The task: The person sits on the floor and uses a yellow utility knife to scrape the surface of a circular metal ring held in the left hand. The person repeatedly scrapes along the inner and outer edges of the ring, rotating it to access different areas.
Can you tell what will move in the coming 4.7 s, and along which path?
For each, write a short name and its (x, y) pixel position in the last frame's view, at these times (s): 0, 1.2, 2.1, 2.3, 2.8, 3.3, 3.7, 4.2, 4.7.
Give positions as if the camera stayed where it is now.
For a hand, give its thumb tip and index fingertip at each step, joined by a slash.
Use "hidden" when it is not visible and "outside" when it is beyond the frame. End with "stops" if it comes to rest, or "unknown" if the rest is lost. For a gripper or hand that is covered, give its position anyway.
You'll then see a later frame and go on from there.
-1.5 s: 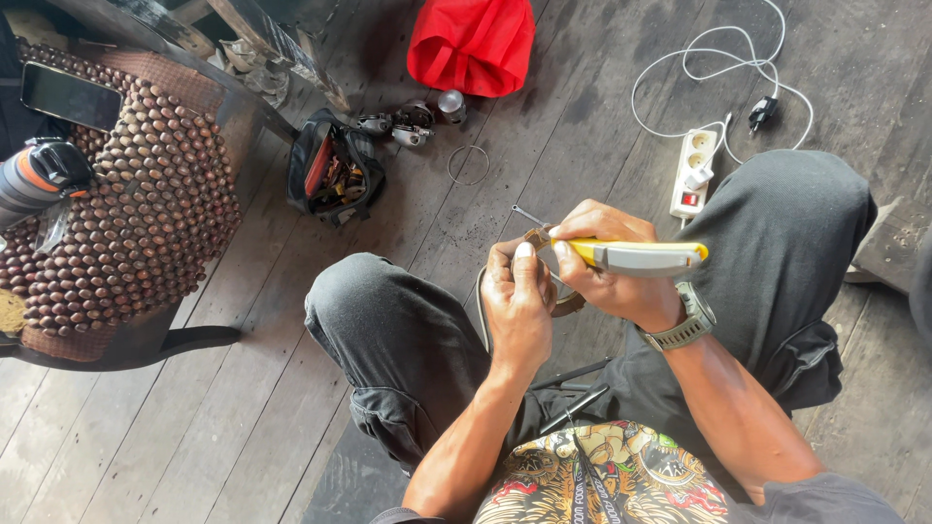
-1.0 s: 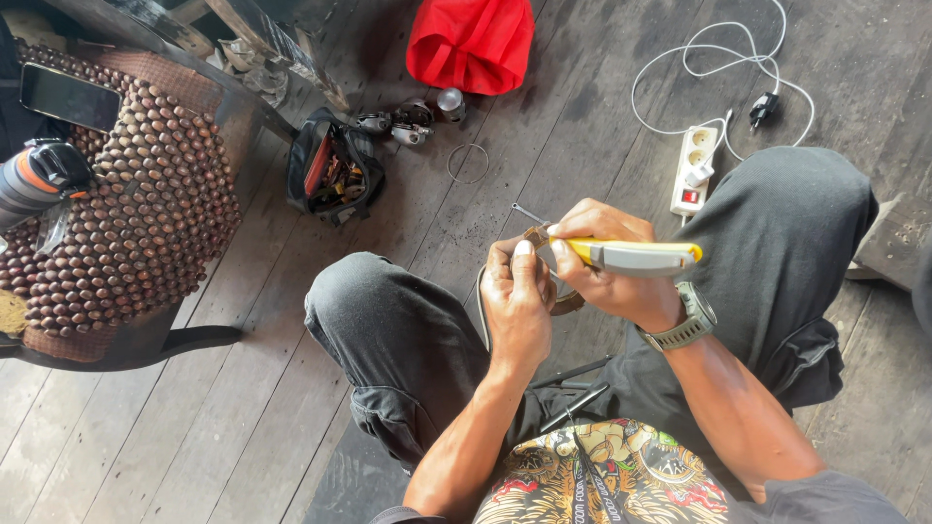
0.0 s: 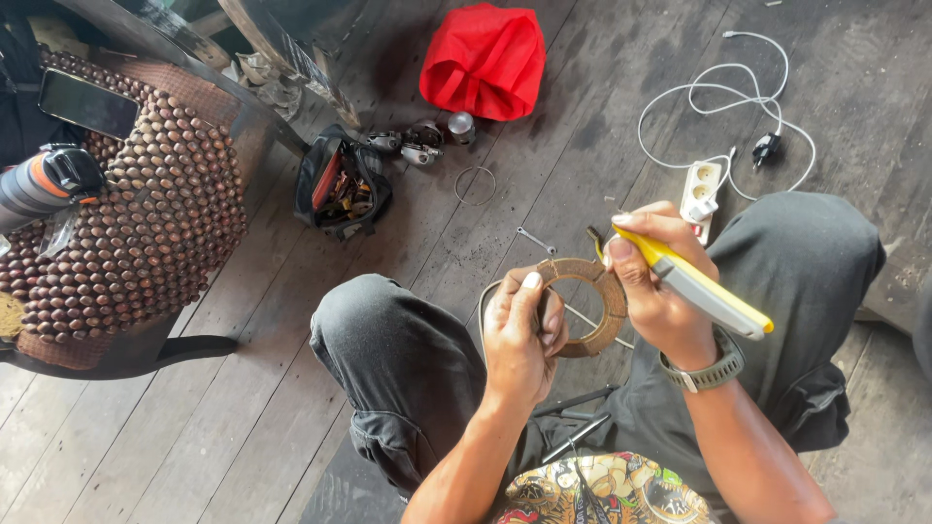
yellow and grey utility knife: (687, 279) (667, 281) (682, 280) (688, 271) (683, 297) (636, 309) (633, 316) (621, 328) (614, 327)
flat brown metal ring: (578, 307) (574, 318) (583, 314) (587, 310) (571, 285) (562, 286) (560, 287) stops
left hand: (534, 277)/(546, 277) (517, 258)/(531, 265) (528, 256)/(576, 268) (561, 272)/(579, 268) (539, 271)/(557, 252) (531, 266)/(547, 267) (531, 270)/(547, 266) (528, 274)/(543, 269) (529, 280)/(545, 277)
right hand: (615, 237)/(619, 226) (586, 265)/(594, 242) (596, 260)/(605, 236) (615, 241)/(620, 224) (602, 262)/(612, 247) (562, 278)/(568, 272) (560, 282)/(565, 277) (557, 286)/(567, 286) (551, 287)/(566, 288)

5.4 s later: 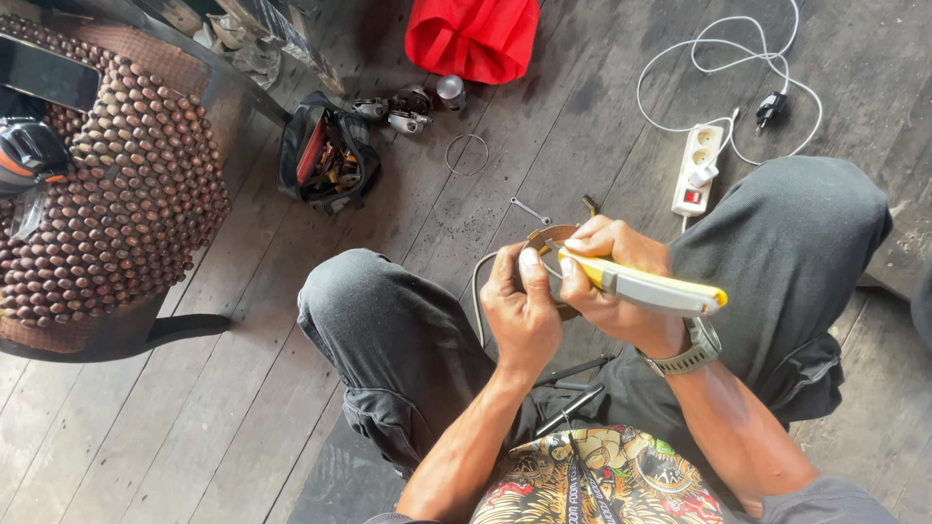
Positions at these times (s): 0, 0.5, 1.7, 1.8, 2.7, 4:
yellow and grey utility knife: (641, 284) (659, 269) (606, 298) (605, 300) (591, 299) (585, 305)
flat brown metal ring: (558, 271) (555, 263) (544, 258) (545, 258) (538, 258) (539, 264)
left hand: (525, 253)/(542, 249) (516, 250)/(542, 249) (503, 246)/(527, 249) (502, 245)/(522, 246) (502, 247)/(524, 251) (502, 254)/(524, 254)
right hand: (566, 249)/(576, 253) (574, 244)/(581, 232) (538, 258)/(545, 244) (538, 257)/(539, 247) (539, 248)/(538, 241) (535, 253)/(545, 249)

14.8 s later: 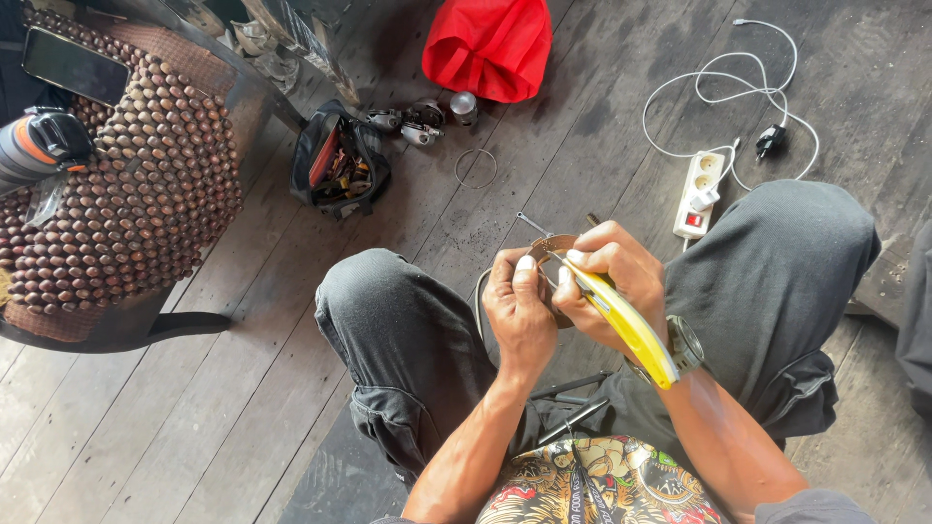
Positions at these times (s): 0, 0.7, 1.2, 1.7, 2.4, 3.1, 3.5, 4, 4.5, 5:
yellow and grey utility knife: (623, 319) (620, 312) (612, 315) (622, 310) (624, 312) (616, 311) (618, 312) (624, 318) (612, 322) (602, 318)

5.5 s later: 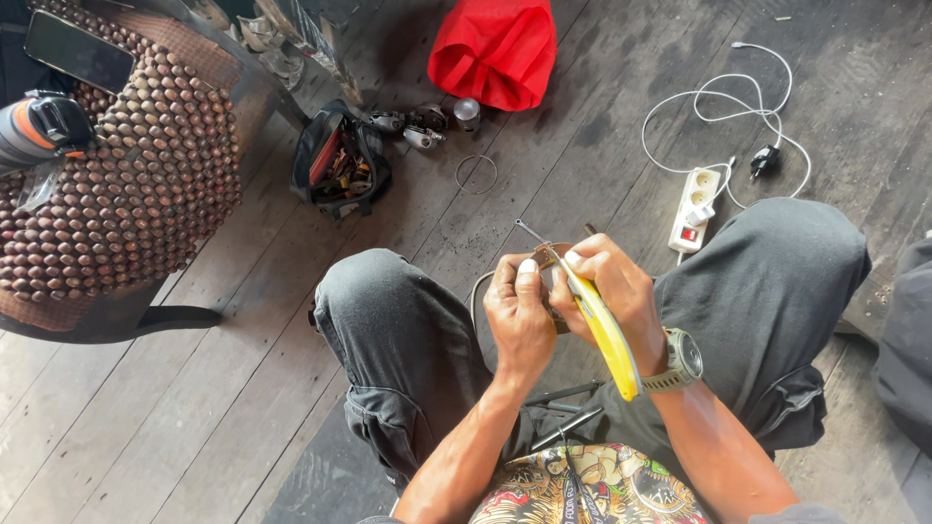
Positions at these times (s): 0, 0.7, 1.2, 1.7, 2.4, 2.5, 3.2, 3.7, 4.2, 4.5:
yellow and grey utility knife: (601, 325) (608, 322) (613, 331) (612, 336) (611, 329) (613, 325) (657, 275) (673, 281) (674, 278) (671, 289)
flat brown metal ring: (556, 287) (556, 285) (555, 287) (557, 287) (558, 287) (557, 286) (571, 278) (580, 287) (585, 286) (576, 276)
left hand: (527, 265)/(548, 272) (528, 263)/(547, 270) (527, 264)/(547, 273) (529, 267)/(549, 272) (530, 266)/(549, 272) (531, 263)/(548, 269) (533, 257)/(552, 259) (487, 233)/(532, 237) (546, 255)/(565, 255) (546, 259)/(565, 256)
right hand: (556, 270)/(573, 277) (557, 267)/(573, 275) (557, 275)/(571, 281) (557, 278)/(571, 285) (560, 271)/(576, 280) (559, 270)/(575, 277) (597, 232)/(597, 227) (594, 239)/(598, 234) (598, 237)/(601, 232) (640, 229)/(629, 208)

